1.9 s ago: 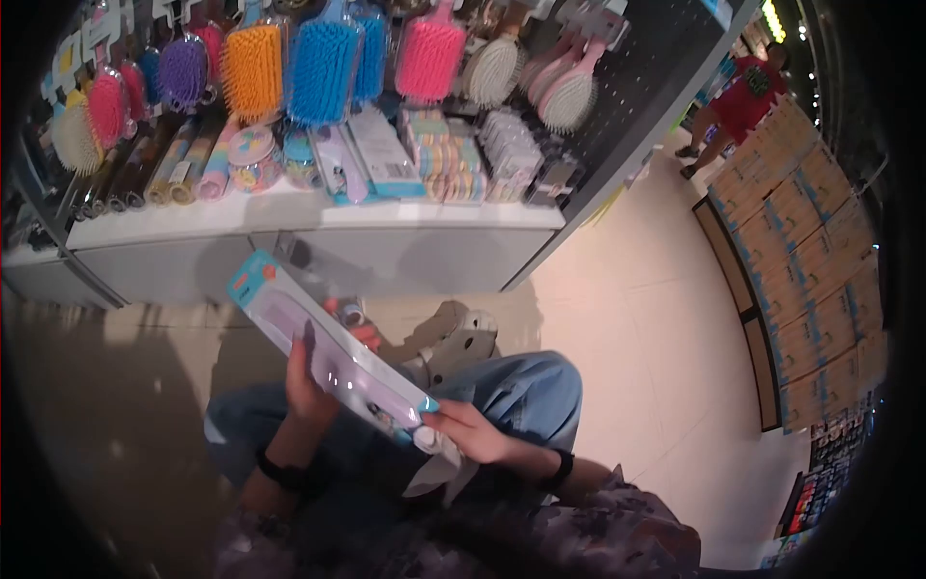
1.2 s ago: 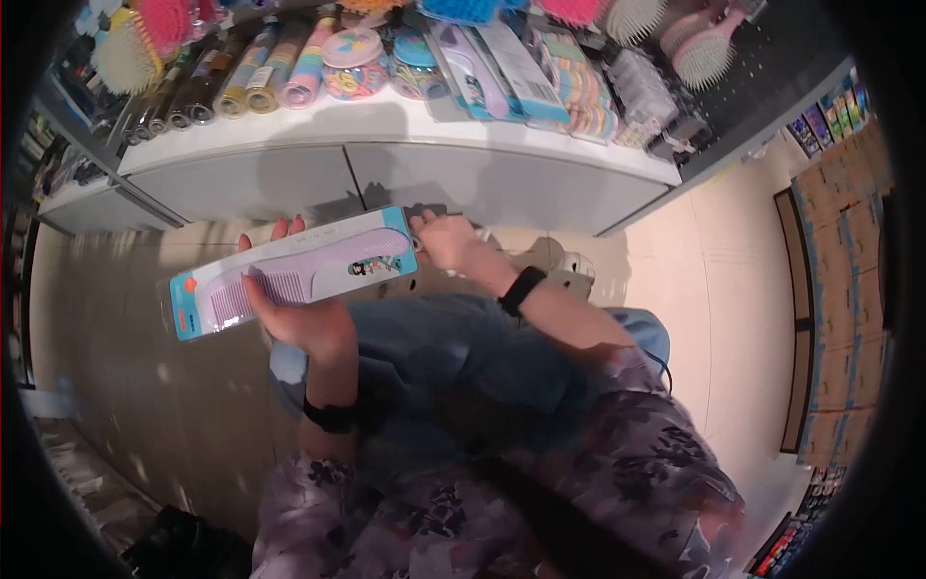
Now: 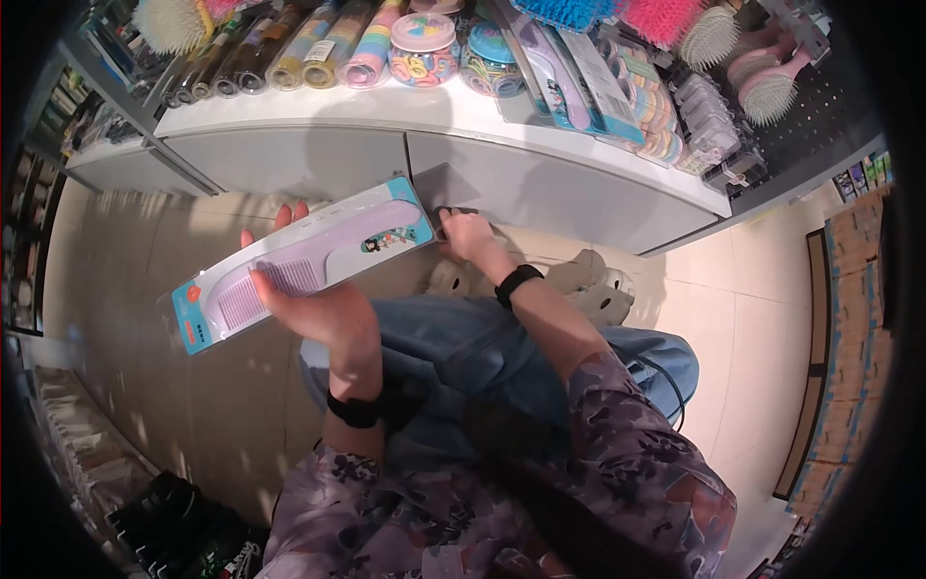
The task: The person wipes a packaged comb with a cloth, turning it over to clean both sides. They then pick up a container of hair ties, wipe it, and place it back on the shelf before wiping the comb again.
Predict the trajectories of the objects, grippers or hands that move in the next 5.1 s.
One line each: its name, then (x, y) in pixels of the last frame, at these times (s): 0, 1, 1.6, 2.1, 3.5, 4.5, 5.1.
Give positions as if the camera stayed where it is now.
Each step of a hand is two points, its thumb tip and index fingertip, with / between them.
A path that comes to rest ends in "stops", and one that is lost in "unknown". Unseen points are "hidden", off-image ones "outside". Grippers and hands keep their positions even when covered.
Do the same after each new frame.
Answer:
packaged lilac comb: (304, 261) (430, 234) (422, 241) (433, 239) (450, 246) (431, 243) (430, 245)
white wiping cloth: hidden (551, 364) (553, 362) (568, 361) (546, 389) (574, 336) (565, 341)
clear box of pastel hair ties: (457, 216) (509, 250) (498, 252) (538, 233) (529, 266) (506, 240) (507, 242)
left hand: (250, 274)/(250, 229) (485, 268)/(485, 224) (483, 268)/(474, 223) (466, 259)/(470, 220) (476, 265)/(505, 246) (449, 248)/(489, 232) (446, 255)/(479, 230)
right hand: (441, 248)/(449, 220) (535, 298)/(539, 272) (526, 300)/(537, 267) (572, 295)/(571, 272) (524, 395)/(560, 389) (547, 342)/(578, 297) (545, 341)/(570, 294)

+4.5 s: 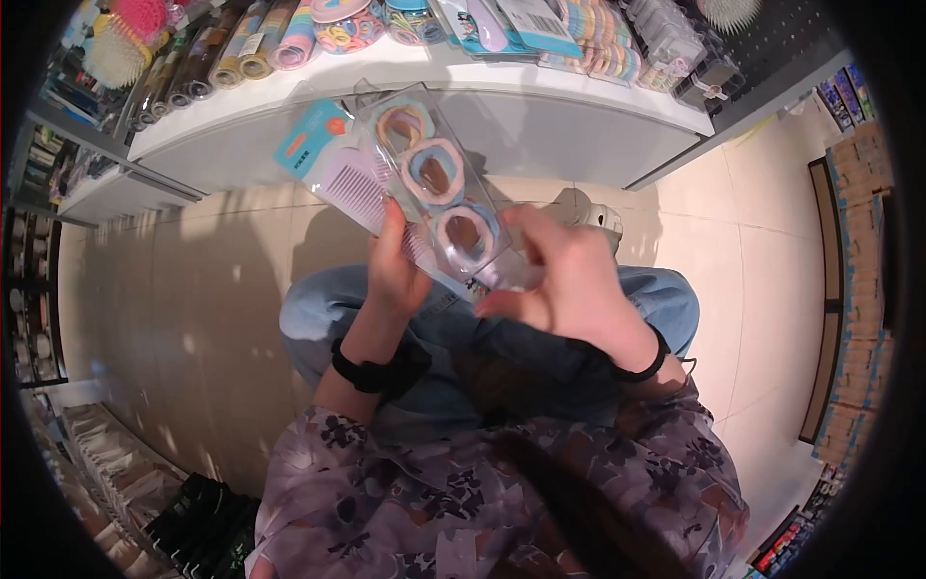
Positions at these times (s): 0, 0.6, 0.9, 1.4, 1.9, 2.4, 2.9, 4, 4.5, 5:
packaged lilac comb: (368, 198) (364, 200) (364, 211) (373, 215) (319, 189) (321, 191) (458, 291) (366, 194) (364, 192) (355, 195)
white wiping cloth: (518, 272) (513, 280) (497, 295) (496, 300) (531, 322) (541, 329) (536, 285) hidden hidden hidden
clear box of pastel hair ties: (434, 179) (436, 182) (434, 181) (433, 185) (425, 209) (407, 202) (435, 220) (433, 207) stops
left hand: (385, 200)/(427, 177) (379, 207)/(416, 177) (395, 217)/(417, 178) (418, 238)/(427, 187) (343, 236)/(378, 149) (326, 197)/(351, 146) (396, 188)/(455, 185) (386, 198)/(418, 174) (389, 201)/(415, 176) (379, 205)/(405, 173)
right hand: (486, 281)/(517, 228) (492, 281)/(509, 226) (473, 269)/(508, 205) (480, 270)/(514, 206) (507, 208)/(468, 227) (503, 227)/(474, 265) (499, 246)/(485, 196) (466, 265)/(483, 189) (471, 264)/(478, 185) (470, 276)/(474, 186)

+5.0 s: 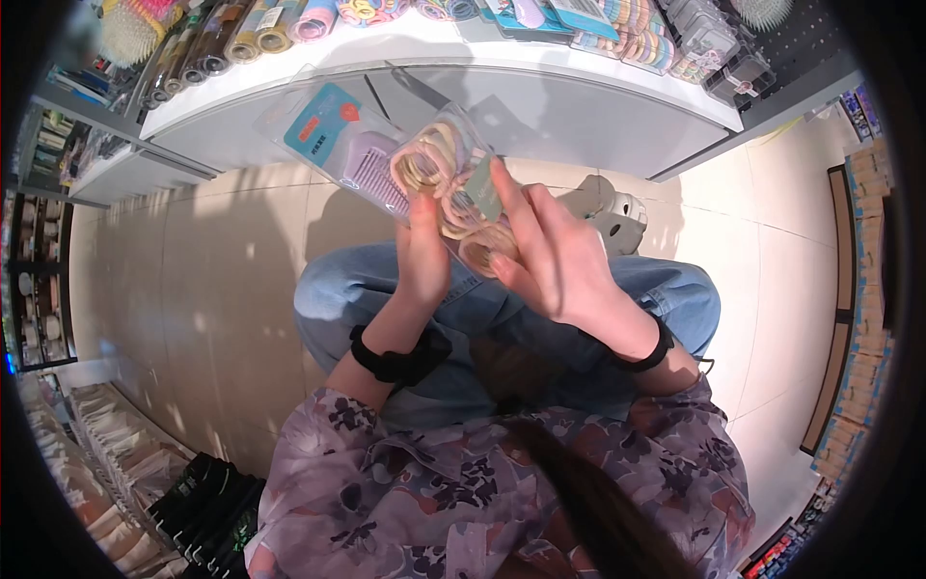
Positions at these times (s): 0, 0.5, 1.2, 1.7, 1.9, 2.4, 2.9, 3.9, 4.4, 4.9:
packaged lilac comb: (379, 171) (327, 185) (361, 185) (354, 180) (376, 186) (402, 208) (397, 204) (387, 196) (385, 197) (402, 190)
white wiping cloth: hidden (540, 321) (544, 273) (581, 244) (571, 237) (549, 244) (565, 235) (555, 234) (560, 241) (624, 231)
clear box of pastel hair ties: (457, 188) (435, 194) (468, 182) (471, 179) (477, 168) (467, 176) (477, 176) (473, 162) (470, 173) (633, 53)
left hand: (405, 182)/(432, 150) (348, 201)/(395, 143) (341, 195)/(384, 146) (364, 185)/(393, 143) (376, 178)/(393, 138) (374, 167)/(397, 143) unknown
right hand: (498, 260)/(508, 166) (494, 232)/(487, 200) (514, 242)/(555, 187) (521, 236)/(568, 174) (525, 232)/(559, 176) (506, 233)/(547, 161) (510, 233)/(551, 174) (526, 216)/(552, 161) (533, 224)/(552, 166) (658, 147)/(671, 119)

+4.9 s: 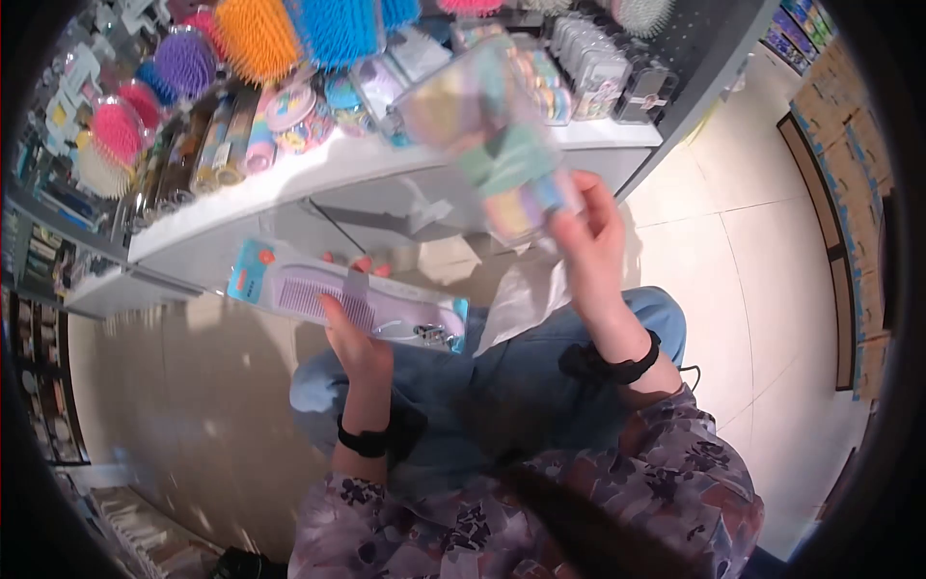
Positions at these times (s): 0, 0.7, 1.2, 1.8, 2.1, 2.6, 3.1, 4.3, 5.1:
packaged lilac comb: (352, 301) (372, 302) (376, 305) (375, 305) (378, 303) (380, 304) (381, 303) (372, 296) (370, 296)
white wiping cloth: (524, 300) (569, 219) (562, 221) (544, 228) (543, 221) (547, 166) (544, 167) (595, 71) (595, 68)
clear box of pastel hair ties: (492, 145) (590, 97) (576, 97) (556, 75) (556, 75) (556, 64) (546, 60) (560, 46) (554, 47)
left hand: (314, 297)/(334, 258) (331, 289)/(351, 260) (337, 287)/(356, 260) (342, 285)/(358, 259) (346, 285)/(362, 258) (347, 286)/(365, 260) (351, 284)/(370, 260) (359, 285)/(380, 259) (360, 286)/(381, 260)
right hand: (534, 220)/(550, 184) (637, 133)/(604, 134) (606, 133)/(585, 143) (559, 139)/(556, 116) (563, 138)/(574, 112) (534, 101)/(594, 72) (543, 98)/(580, 71) (555, 18)/(577, 13) (546, 13)/(572, 9)

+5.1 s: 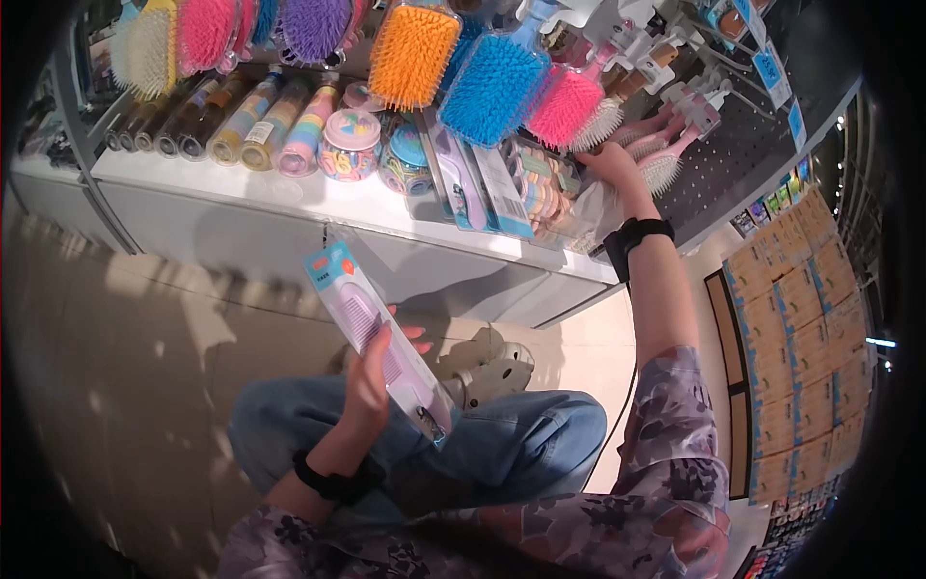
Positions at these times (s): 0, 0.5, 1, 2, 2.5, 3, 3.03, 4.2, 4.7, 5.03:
packaged lilac comb: (380, 342) (386, 343) (402, 361) (360, 341) (335, 330) (372, 368) (373, 367) (356, 336) (367, 331) (369, 314)
white wiping cloth: (593, 213) (595, 213) (559, 348) (448, 342) (460, 333) (466, 347) (462, 351) (461, 345) (468, 314) (443, 328)
clear box of pastel hair ties: (570, 185) (574, 184) (557, 212) stops
left hand: (384, 331)/(394, 312) (378, 329)/(396, 312) (395, 334)/(412, 321) (348, 351)/(377, 314) (317, 341)/(357, 304) (353, 370)/(364, 305) (355, 369)/(366, 306) (369, 343)/(366, 301) (388, 337)/(379, 303) (402, 347)/(391, 316)
right hand: (579, 158)/(595, 161) (591, 160)/(604, 157) (592, 311)/(590, 264) (406, 399)/(393, 366) (420, 400)/(396, 384) (428, 373)/(437, 331) (424, 374)/(429, 332) (461, 373)/(426, 352) (473, 328)/(453, 336) (447, 345)/(435, 352)

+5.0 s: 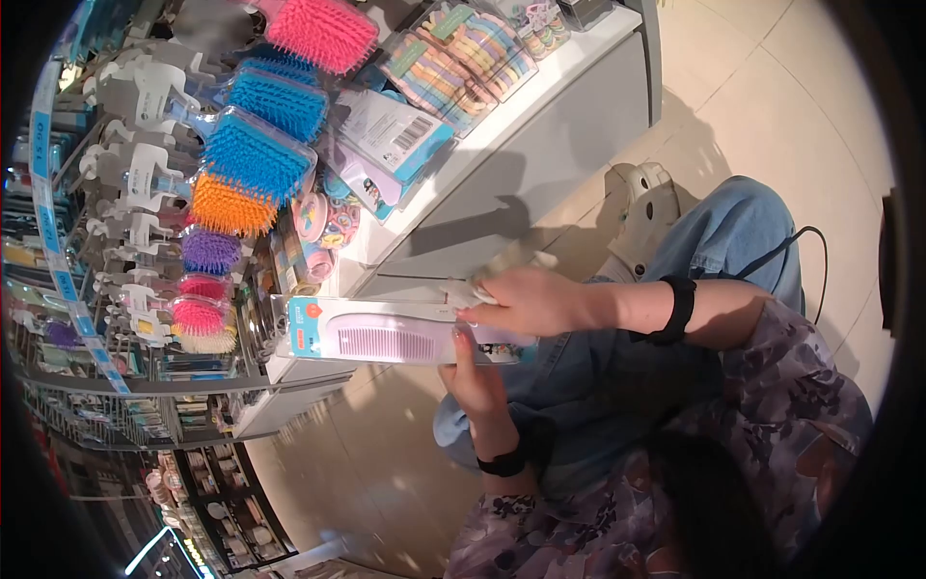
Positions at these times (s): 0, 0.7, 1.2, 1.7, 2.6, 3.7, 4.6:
packaged lilac comb: (412, 333) (439, 362) (390, 347) (397, 312) (468, 295) (391, 318) (508, 306)
white wiping cloth: (466, 295) (469, 309) (454, 321) (452, 337) (468, 310) (413, 364) (430, 257)
left hand: (455, 334)/(445, 306) (404, 396)/(417, 322) (410, 360)/(396, 333) (420, 356)/(430, 308) (476, 344)/(479, 306) (433, 370)/(427, 336) (535, 339)/(512, 311)
right hand: (468, 317)/(491, 311) (473, 327)/(501, 327) (461, 338)/(433, 327) (484, 355)/(429, 348) (486, 320)/(432, 250) (480, 366)/(443, 367) (484, 264)/(462, 248)

